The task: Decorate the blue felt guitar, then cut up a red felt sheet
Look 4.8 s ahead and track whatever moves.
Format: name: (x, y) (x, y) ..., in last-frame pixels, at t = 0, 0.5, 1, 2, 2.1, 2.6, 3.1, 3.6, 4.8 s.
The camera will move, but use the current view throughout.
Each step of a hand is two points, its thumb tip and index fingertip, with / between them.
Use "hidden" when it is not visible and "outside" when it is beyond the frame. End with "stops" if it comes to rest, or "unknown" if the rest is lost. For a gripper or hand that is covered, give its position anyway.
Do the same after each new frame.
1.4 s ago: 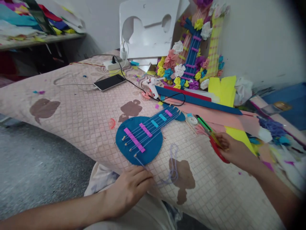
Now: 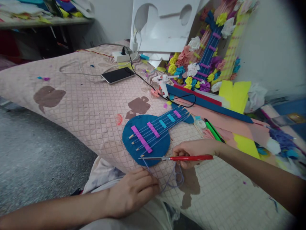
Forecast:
blue felt guitar: (152, 134) (152, 134) (152, 134) (152, 134) (152, 134) (152, 134) (152, 134) (152, 134) (151, 143)
red and yellow scissors: (182, 158) (180, 159) (212, 162) (233, 170) (232, 166) (232, 166) (232, 166) (232, 166) (222, 155)
light purple yarn piece: (174, 178) (173, 177) (180, 175) (202, 125) (201, 110) (221, 113) (237, 117) (248, 119) (248, 119)
left hand: (156, 193)/(162, 191) (156, 194)/(162, 193) (166, 187)/(171, 190) (239, 35)/(241, 42) (225, 33)/(229, 40) (251, 108)/(245, 108) (178, 100)/(171, 100) (165, 114)/(159, 115) (165, 117)/(160, 118)
right hand: (180, 171)/(181, 166) (180, 172)/(180, 165) (204, 171)/(202, 165) (200, 149)/(192, 150) (206, 145)/(198, 147) (232, 106)/(230, 107) unknown

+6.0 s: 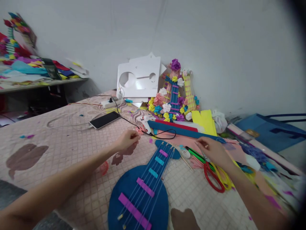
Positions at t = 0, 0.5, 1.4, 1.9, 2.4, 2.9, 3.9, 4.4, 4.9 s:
stack of blue, red and pink sheets: (184, 131) (184, 131) (184, 131) (177, 129) (187, 124) (186, 121) (185, 126) stops
white marker pen: hidden hidden hidden hidden hidden (183, 136) (183, 136) (179, 135) (195, 127)
left hand: (140, 138)/(138, 142) (138, 141)/(135, 146) (139, 143)/(136, 146) (139, 142)/(136, 145) (139, 142)/(136, 145) (140, 142)/(137, 145) (139, 142)/(137, 145) stops
right hand: (196, 142)/(196, 145) (167, 118)/(166, 121) (187, 129)/(185, 128) (179, 133)/(178, 125) (188, 123)/(186, 118) (194, 119)/(193, 116) (185, 131)/(182, 130) (181, 134)/(179, 134) (192, 124)/(188, 124)

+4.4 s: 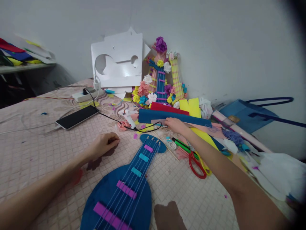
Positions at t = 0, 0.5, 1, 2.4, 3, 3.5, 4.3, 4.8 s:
blue felt guitar: (125, 191) (125, 191) (127, 198) (141, 193) (141, 193) (141, 193) (141, 192) (140, 203)
white marker pen: (166, 127) (180, 119) (161, 155) (170, 166) (173, 169) stops
white marker cap: hidden hidden (158, 154) (163, 159) stops
left hand: (119, 142)/(118, 144) (121, 143)/(120, 145) (138, 159)/(137, 157) (155, 135)/(158, 132) (156, 134)/(157, 135) (154, 134)/(158, 131) (141, 138)/(143, 135) (139, 139)/(139, 136)
right hand: (168, 126)/(166, 126) (178, 116)/(173, 115) (162, 157)/(161, 154) (172, 157)/(171, 159) (163, 137)/(160, 137) (166, 136)/(164, 136) (168, 152)/(164, 149) (164, 155)/(160, 154)

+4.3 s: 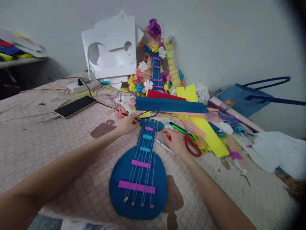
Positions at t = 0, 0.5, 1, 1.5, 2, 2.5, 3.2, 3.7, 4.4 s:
blue felt guitar: (141, 171) (140, 179) (137, 181) stops
white marker pen: (166, 147) (166, 147) (166, 147) (166, 147) (171, 149) (160, 145) (170, 135) (162, 139) (179, 136)
white marker cap: (158, 141) (158, 141) (158, 141) (158, 141) (166, 143) (147, 137) (154, 141) (147, 144) (146, 145)
left hand: (139, 124)/(140, 121) (136, 125)/(136, 122) (135, 126)/(137, 124) (135, 125)/(139, 122) (135, 125)/(137, 122) (147, 139)/(150, 139) (150, 147)/(151, 140) (148, 146)/(148, 147) (147, 143)/(142, 150)
right hand: (165, 135)/(161, 133) (161, 137)/(157, 137) (156, 128)/(155, 125) (164, 128)/(162, 128) (171, 152)/(173, 153) (165, 131)/(158, 138) (168, 134)/(167, 137) (159, 137)/(157, 139) (170, 132)/(171, 139)

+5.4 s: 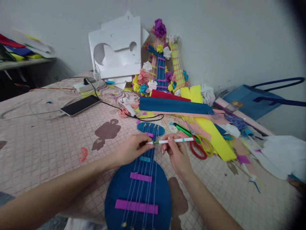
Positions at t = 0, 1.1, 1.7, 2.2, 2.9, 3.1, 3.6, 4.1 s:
white marker pen: (174, 141) (167, 139) (173, 145) (172, 144) (183, 121) (169, 118) (159, 121) (158, 122)
white marker cap: (150, 143) (151, 142) (152, 140) (152, 147) (136, 121) (138, 120) (140, 121) (141, 121)
left hand: (154, 145)/(152, 147) (152, 144)/(151, 148) (154, 146)/(155, 134) (156, 150)/(148, 152) (144, 127)/(137, 126) (144, 127)/(140, 125) stops
right hand: (169, 137)/(163, 142) (164, 139)/(160, 142) (174, 141)/(161, 142) (166, 140)/(164, 148) (174, 118)/(175, 121) (163, 115)/(161, 119) (154, 120)/(152, 123) (152, 121)/(152, 123)

